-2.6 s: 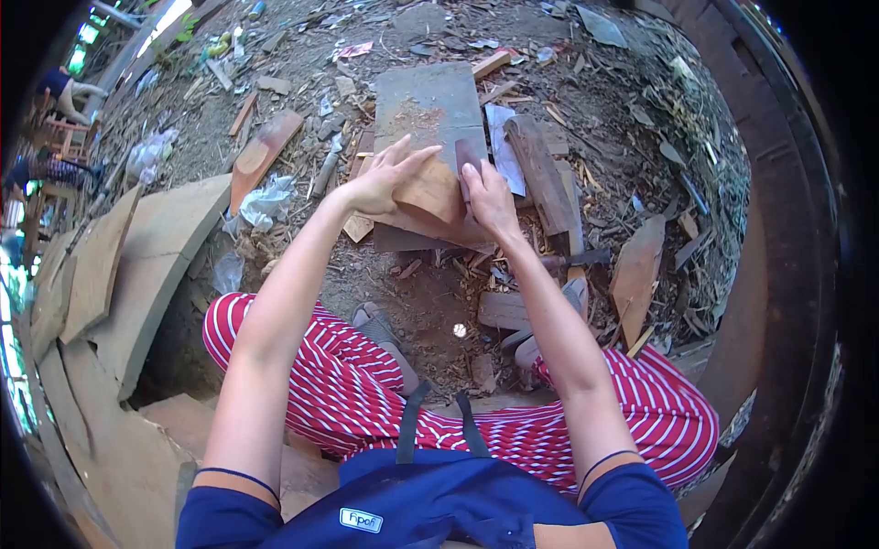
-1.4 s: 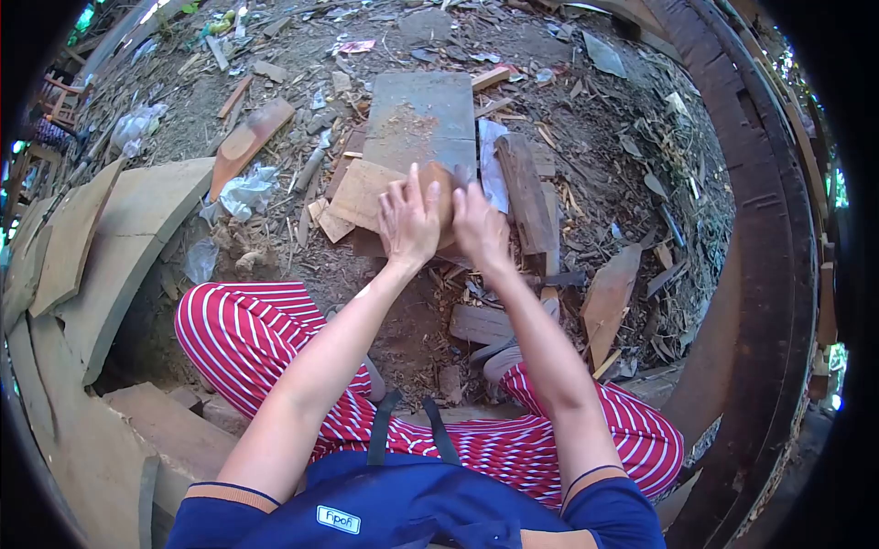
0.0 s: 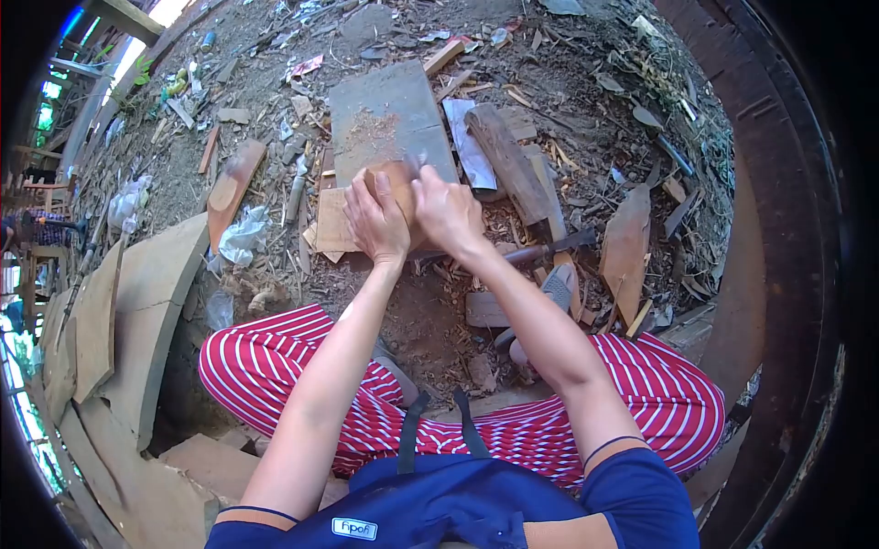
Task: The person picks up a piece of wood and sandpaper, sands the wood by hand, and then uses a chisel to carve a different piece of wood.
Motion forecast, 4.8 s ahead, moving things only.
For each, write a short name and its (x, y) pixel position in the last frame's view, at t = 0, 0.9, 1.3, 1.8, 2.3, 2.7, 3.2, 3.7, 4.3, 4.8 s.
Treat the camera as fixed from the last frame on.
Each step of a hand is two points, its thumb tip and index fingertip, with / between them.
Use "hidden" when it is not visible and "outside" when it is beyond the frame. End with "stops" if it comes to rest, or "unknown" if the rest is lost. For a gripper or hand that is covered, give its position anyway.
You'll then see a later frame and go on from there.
rounded carved wooden block: (393, 195) (377, 185) (404, 199) (412, 201) (384, 228) (386, 220) (390, 219) (391, 221) (391, 220) (380, 210)
dark sandpaper roll: (416, 170) (388, 170) (410, 152) (440, 138) (413, 181) (421, 218) (430, 204) (429, 214) (449, 194) (417, 201)
left hand: (383, 175)/(366, 171) (370, 173)/(366, 168) (372, 173)/(368, 164) (395, 184)/(374, 167) (354, 195)/(328, 212) (362, 190)/(333, 199) (360, 191)/(332, 200) (359, 210)/(346, 222) (415, 242)/(358, 215) (349, 198)/(360, 181)
right hand: (417, 184)/(426, 187) (396, 184)/(402, 177) (404, 157)/(407, 150) (436, 142)/(442, 146) (412, 187)/(423, 190) (418, 234)/(426, 232) (425, 213)/(431, 213) (429, 213)/(431, 207) (452, 186)/(439, 180) (422, 203)/(420, 205)

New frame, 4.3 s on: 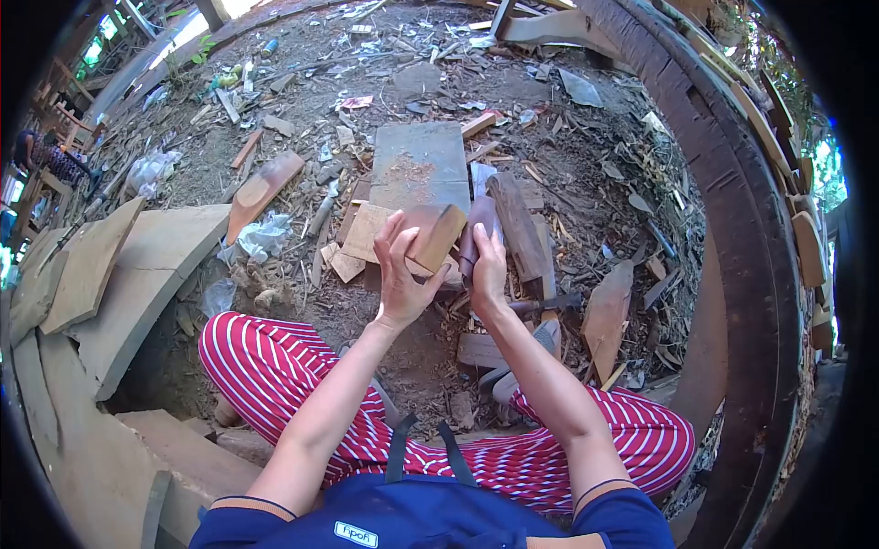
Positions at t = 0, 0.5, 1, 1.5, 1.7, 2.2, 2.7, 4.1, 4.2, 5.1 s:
rounded carved wooden block: (431, 237) (411, 237) (382, 223) (384, 243) (387, 244) (395, 241) (373, 243) (409, 228) (407, 222) (417, 210)
dark sandpaper roll: (477, 231) (452, 230) (376, 251) (417, 228) (430, 222) (422, 223) (392, 231) (501, 215) (509, 260) (493, 279)
left hand: (442, 264)/(410, 224) (389, 219)/(397, 210) (346, 206)/(371, 206) (369, 223)/(373, 221) (365, 218)/(367, 219) (394, 219)/(386, 225) (361, 208)/(370, 221) (379, 218)/(422, 202) (376, 210)/(419, 199) (373, 188)/(415, 175)
right hand: (482, 223)/(469, 219) (458, 230)/(452, 235) (387, 258)/(390, 247) (415, 230)/(416, 234) (431, 214)/(435, 222) (422, 226)/(425, 229) (396, 244)/(399, 244) (502, 226)/(497, 231) (505, 243)/(512, 242) (443, 245)/(461, 188)

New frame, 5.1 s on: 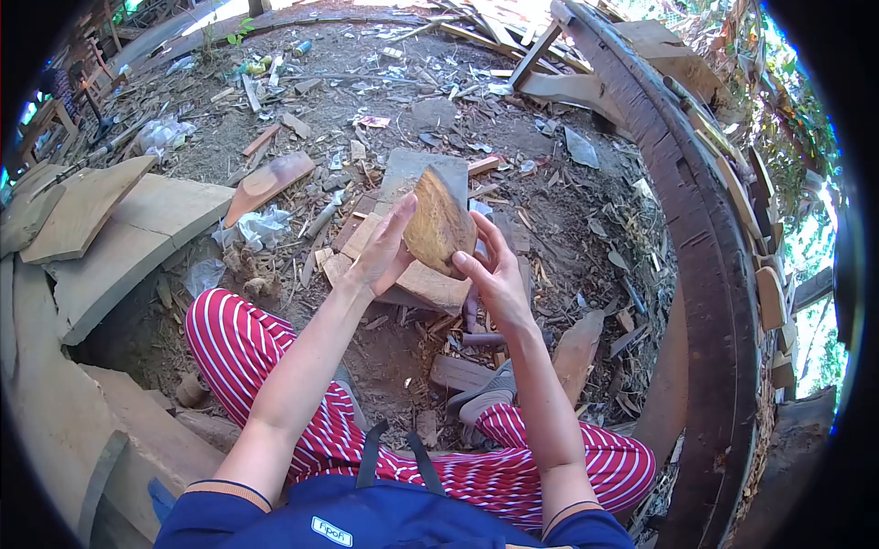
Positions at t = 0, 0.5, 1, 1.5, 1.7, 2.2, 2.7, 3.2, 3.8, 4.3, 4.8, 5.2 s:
rounded carved wooden block: (439, 222) (468, 248) (455, 257) (701, 137) (771, 155) (768, 174) (763, 192) hidden hidden hidden hidden hidden
light tan wooden plank: (418, 274) (418, 274) (418, 274) (418, 274) (418, 274) (418, 274) (418, 274) (418, 274) (418, 274) (400, 258) (392, 253) (401, 268)
left hand: (406, 194)/(437, 195) (454, 234)/(423, 198) (422, 213)/(414, 184) (403, 221)/(392, 195) (396, 212)/(386, 191) unknown
right hand: (455, 256)/(473, 214) (508, 235)/(472, 223) (498, 245)/(458, 232) (717, 130)/(713, 127) (774, 145)/(789, 152) (739, 168)/(753, 153) (556, 222)/(544, 198) (527, 246)/(523, 230) (461, 269)/(468, 249) (431, 306)/(441, 242) (442, 272)/(451, 229) (452, 287)/(448, 236)

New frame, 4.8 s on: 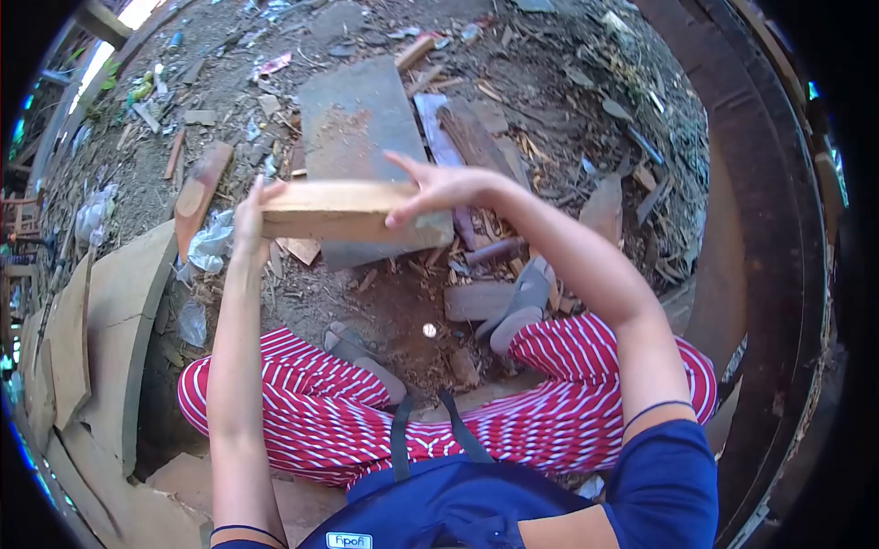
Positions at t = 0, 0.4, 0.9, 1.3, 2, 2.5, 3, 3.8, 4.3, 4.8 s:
light tan wooden plank: (341, 210) (364, 214) (379, 211) (381, 218) (373, 238) (368, 243) stops
weathered grey-brown wooden bar: (477, 147) (477, 147) (477, 147) (497, 155) (388, 218) (401, 220) (378, 213) stops
chisel with dark handle: (508, 246) (508, 246) (508, 246) (508, 246) (508, 246) (508, 246) (508, 246) (521, 184) (406, 214) (423, 188)
left hand: (259, 177)/(284, 184) (302, 216)/(294, 206) (370, 198)/(351, 184) (365, 204)/(354, 183) (273, 221)/(291, 213) (384, 270)/(356, 214) (345, 258)/(330, 208) (341, 257)/(325, 208) (252, 208)/(248, 195) (345, 227)/(334, 193)
right hand: (395, 227)/(393, 153) (425, 220)/(393, 163) (485, 201)/(517, 170) (514, 191)/(514, 175) (462, 222)/(422, 208) (476, 222)/(457, 166) (485, 240)/(480, 214) (522, 194)/(518, 176) (378, 249)/(348, 230) (376, 240)/(340, 207)

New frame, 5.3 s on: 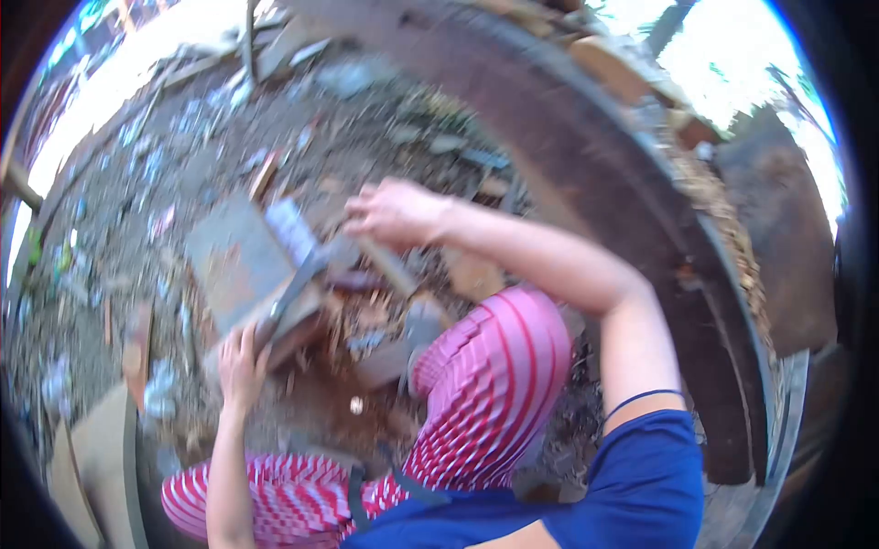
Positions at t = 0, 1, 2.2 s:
chisel with dark handle: (293, 291) (246, 274) (239, 278)
left hand: (264, 351)/(251, 323) (241, 309)/(227, 288) (226, 308)/(220, 301)
right hand: (381, 235)/(350, 227) (660, 183)/(658, 138) outside

